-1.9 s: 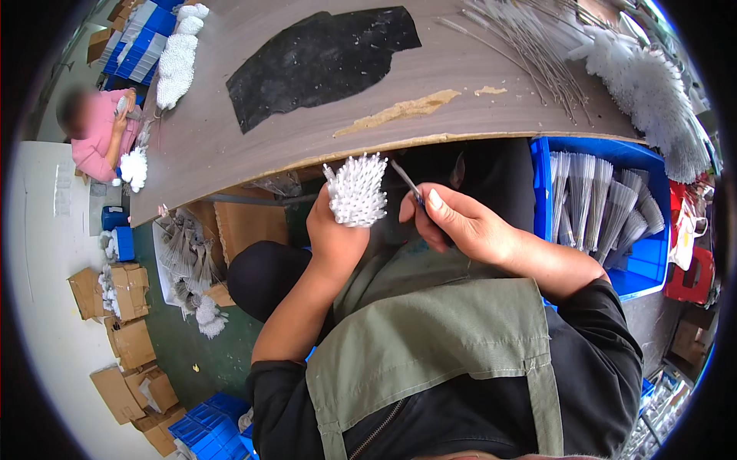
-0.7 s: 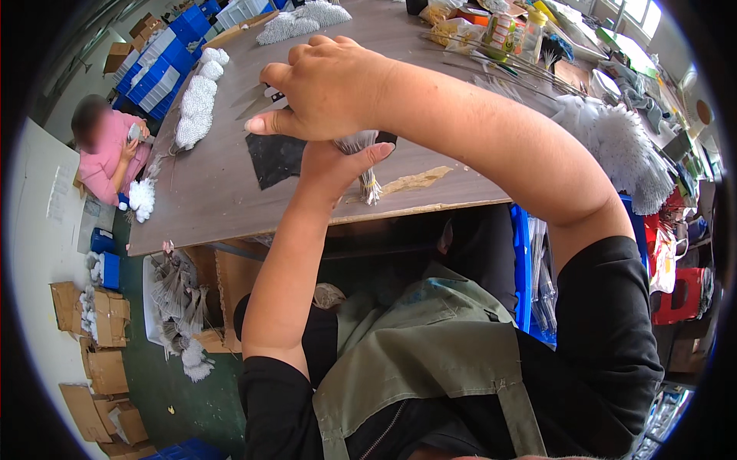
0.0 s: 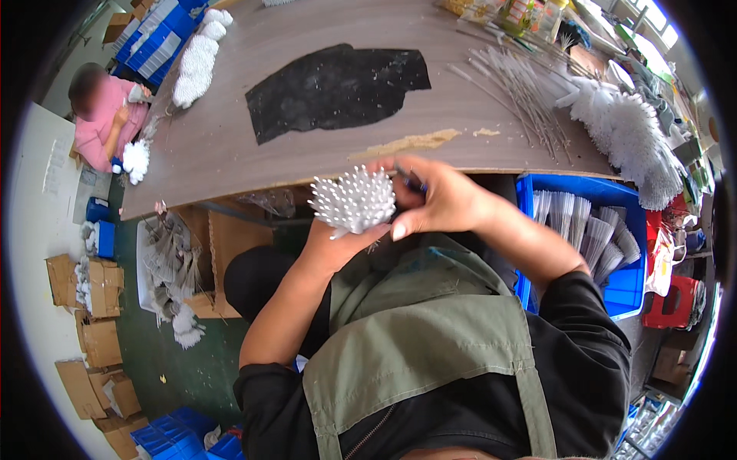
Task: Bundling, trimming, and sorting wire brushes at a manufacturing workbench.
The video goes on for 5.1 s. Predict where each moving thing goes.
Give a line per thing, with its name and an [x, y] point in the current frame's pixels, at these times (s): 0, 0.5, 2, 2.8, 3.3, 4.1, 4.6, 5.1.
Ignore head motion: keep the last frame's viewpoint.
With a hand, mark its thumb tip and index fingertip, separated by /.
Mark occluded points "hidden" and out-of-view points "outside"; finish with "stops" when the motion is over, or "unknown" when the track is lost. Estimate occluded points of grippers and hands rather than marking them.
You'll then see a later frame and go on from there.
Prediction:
bundle of white-bristled wire brushes: [355, 205] [361, 230] [370, 223] [372, 223] [364, 227] [373, 217] [368, 221] [362, 222]
blue-handled thread snips: [411, 179] [401, 204] [405, 203] [409, 202] [435, 202] [452, 193] [560, 21] [447, 156]
left hand: [383, 221]/[376, 192] [374, 235]/[369, 214] [366, 232]/[364, 220] [364, 234]/[362, 221] [354, 235]/[353, 216] [362, 229]/[358, 212] [373, 237]/[372, 220] [381, 234]/[379, 212]
right hand: [392, 236]/[373, 174] [375, 251]/[361, 205] [380, 236]/[371, 203] [383, 235]/[374, 202] [400, 218]/[396, 215] [416, 186]/[419, 182] [539, 6]/[532, 13] [421, 185]/[414, 166]

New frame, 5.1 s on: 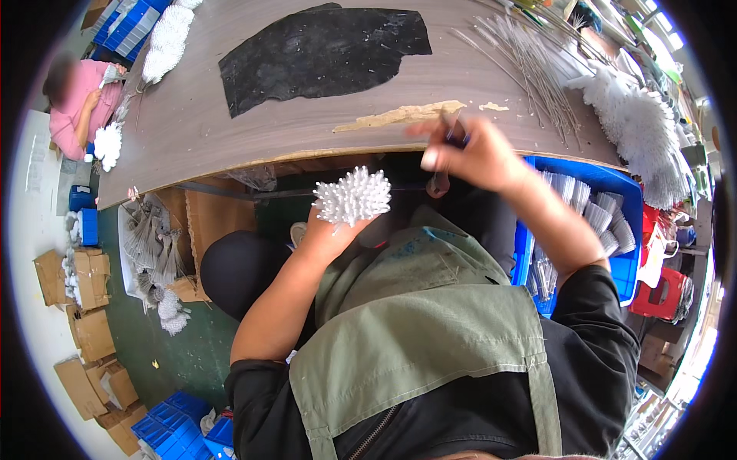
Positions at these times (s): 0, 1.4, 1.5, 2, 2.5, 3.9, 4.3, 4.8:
bundle of white-bristled wire brushes: [350, 200] [368, 205] [369, 205] [386, 228] [389, 222] [384, 245] [385, 248] [385, 251]
blue-handled thread snips: [453, 131] [418, 188] [431, 179] [431, 195] [439, 192] [444, 161] [433, 186] [430, 191]
left hand: [372, 214]/[370, 189] [373, 221]/[367, 200] [374, 225]/[371, 206] [380, 254]/[381, 236] [386, 244]/[388, 190] [367, 244]/[399, 208] [364, 263]/[400, 207] [361, 263]/[401, 213]
right hand: [422, 163]/[413, 140] [385, 225]/[378, 181] [400, 210]/[386, 173] [409, 203]/[400, 195] [436, 199]/[428, 187] [435, 174]/[424, 166] [429, 205]/[439, 184] [431, 212]/[439, 186]

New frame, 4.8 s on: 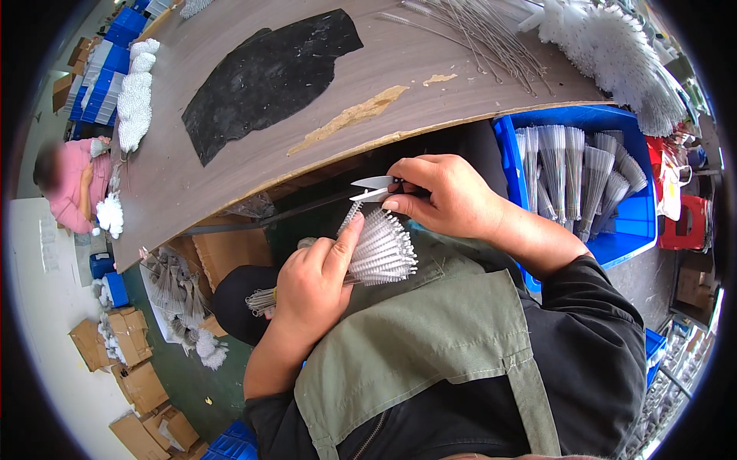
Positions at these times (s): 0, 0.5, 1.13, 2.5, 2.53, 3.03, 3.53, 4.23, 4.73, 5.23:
bundle of white-bristled wire brushes: [358, 258] [358, 262] [356, 266] [362, 269] [361, 269] [362, 276] [362, 277] [355, 263] stops
blue-handled thread snips: [386, 187] [394, 147] [380, 193] [375, 194] [374, 193] [377, 196] [398, 159] [376, 179] [372, 192] [375, 191]
left hand: [342, 273]/[360, 218] [337, 267]/[358, 226] [338, 281]/[358, 227] [344, 288]/[356, 227] [344, 288]/[357, 227] [347, 290]/[358, 232] [358, 287]/[361, 233] [332, 266]/[356, 227] [328, 264]/[350, 225] [330, 261]/[350, 223]
right hand: [392, 209]/[394, 180] [398, 164]/[418, 159] [386, 214]/[398, 195] [383, 216]/[392, 191] [384, 216]/[392, 191] [386, 217]/[396, 195] [387, 183]/[394, 174] [368, 202]/[374, 191] [378, 211]/[382, 181] [383, 208]/[389, 183]

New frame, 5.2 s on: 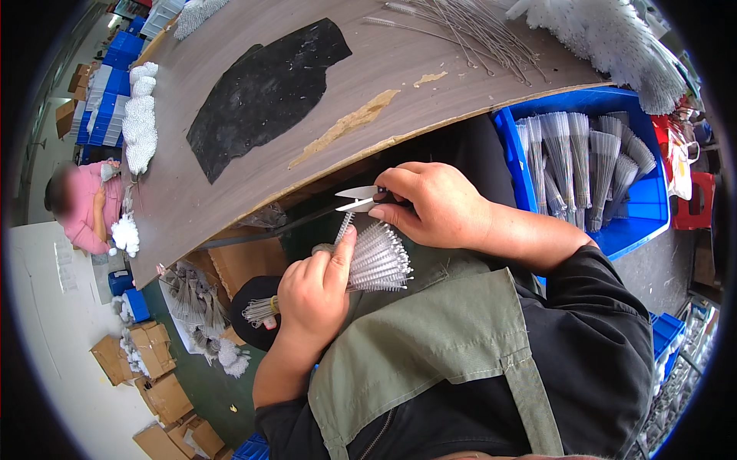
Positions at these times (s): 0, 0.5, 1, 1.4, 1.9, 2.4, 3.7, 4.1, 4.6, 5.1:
bundle of white-bristled wire brushes: [358, 264] [364, 268] [361, 270] [368, 262] [348, 230] [347, 227] [352, 230] [354, 233] [343, 238] [345, 234]
blue-handled thread snips: [372, 198] [370, 187] [371, 191] [368, 179] [353, 175] [357, 178] [361, 180] [361, 182] [363, 184] [359, 191]
left hand: [335, 268]/[350, 230] [352, 285]/[358, 229] [358, 286]/[354, 233] [363, 284]/[350, 234] [360, 227]/[361, 210] [370, 228]/[360, 210] [359, 230]/[354, 220] [355, 233]/[344, 216] [347, 235]/[333, 214] [352, 234]/[338, 212]
right hand: [381, 214]/[386, 188] [375, 211]/[376, 177] [381, 204]/[380, 173] [358, 206]/[357, 195] [342, 192]/[336, 197] [347, 193]/[343, 203] [352, 195]/[351, 207] [352, 198]/[352, 209] [353, 197]/[352, 209] [353, 205]/[353, 211]

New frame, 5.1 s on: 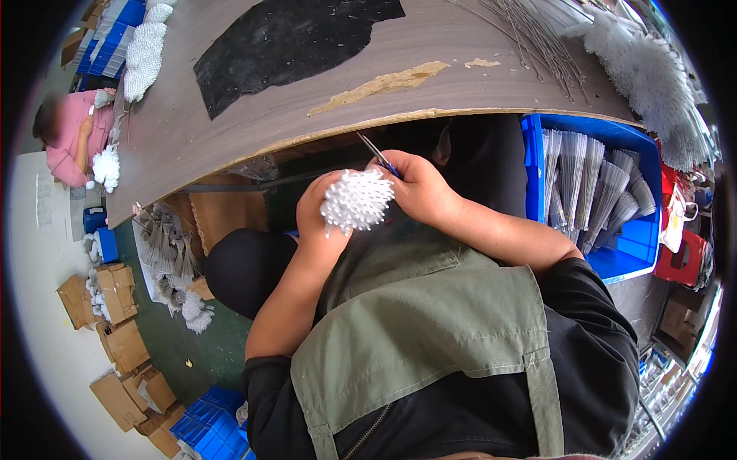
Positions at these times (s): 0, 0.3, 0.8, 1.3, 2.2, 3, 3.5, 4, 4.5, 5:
bundle of white-bristled wire brushes: [356, 200] [347, 191] [346, 187] [345, 184] [328, 188] [327, 173] [322, 173] [364, 225] [372, 230] [302, 180]
blue-handled thread snips: [381, 158] [384, 158] [385, 157] [385, 158] [379, 209] outside outside [383, 140] [370, 165] [397, 67]
left hand: [363, 202]/[354, 175] [368, 202]/[362, 179] [372, 204]/[366, 177] [376, 204]/[366, 174] [319, 191]/[320, 161] [335, 178]/[327, 161] [348, 187]/[336, 164] [372, 258]/[385, 224] [376, 272]/[395, 229] [327, 185]/[326, 171]
right hand: [372, 170]/[369, 177] [373, 174]/[373, 177] [376, 175]/[373, 178] [374, 174]/[373, 179] [383, 205]/[373, 190] outside outside [364, 173]/[358, 170] [354, 207]/[346, 202] [370, 81]/[354, 95]

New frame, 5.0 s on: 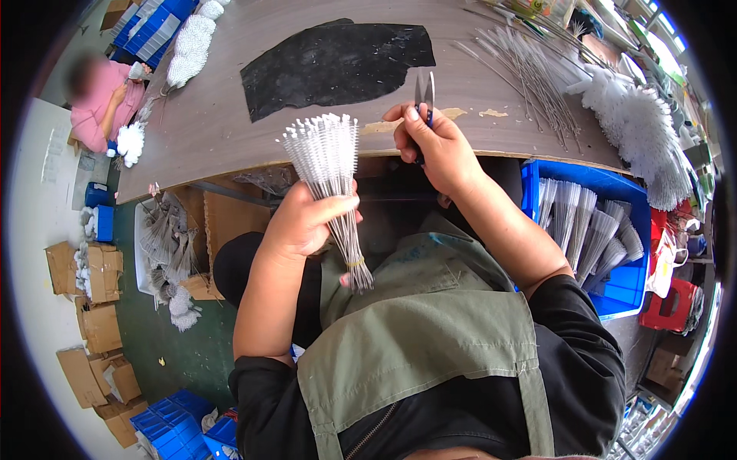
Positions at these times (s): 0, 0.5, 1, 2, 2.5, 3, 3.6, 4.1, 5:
bundle of white-bristled wire brushes: [332, 186] [337, 212] [348, 210] [355, 210] [357, 210] [356, 211] [357, 211] [372, 211] [369, 218]
blue-handled thread snips: [424, 106] [391, 117] [410, 120] [403, 120] [411, 120] [404, 122] [405, 121] [380, 116] [414, 134]
left hand: [354, 193]/[352, 183] [355, 214]/[350, 205] [364, 216]/[356, 208] [363, 217]/[359, 207] [369, 228]/[358, 208] [366, 224]/[356, 203] [363, 223]/[352, 205] [370, 224]/[361, 205] [363, 227]/[356, 208]
right hand: [402, 113]/[386, 124] [361, 149]/[366, 144] [382, 147]/[388, 147] [381, 159]/[379, 145] [388, 144]/[387, 149] [381, 159]/[385, 150] [391, 151]/[388, 156] [364, 146]/[378, 147] [393, 180]/[392, 161]

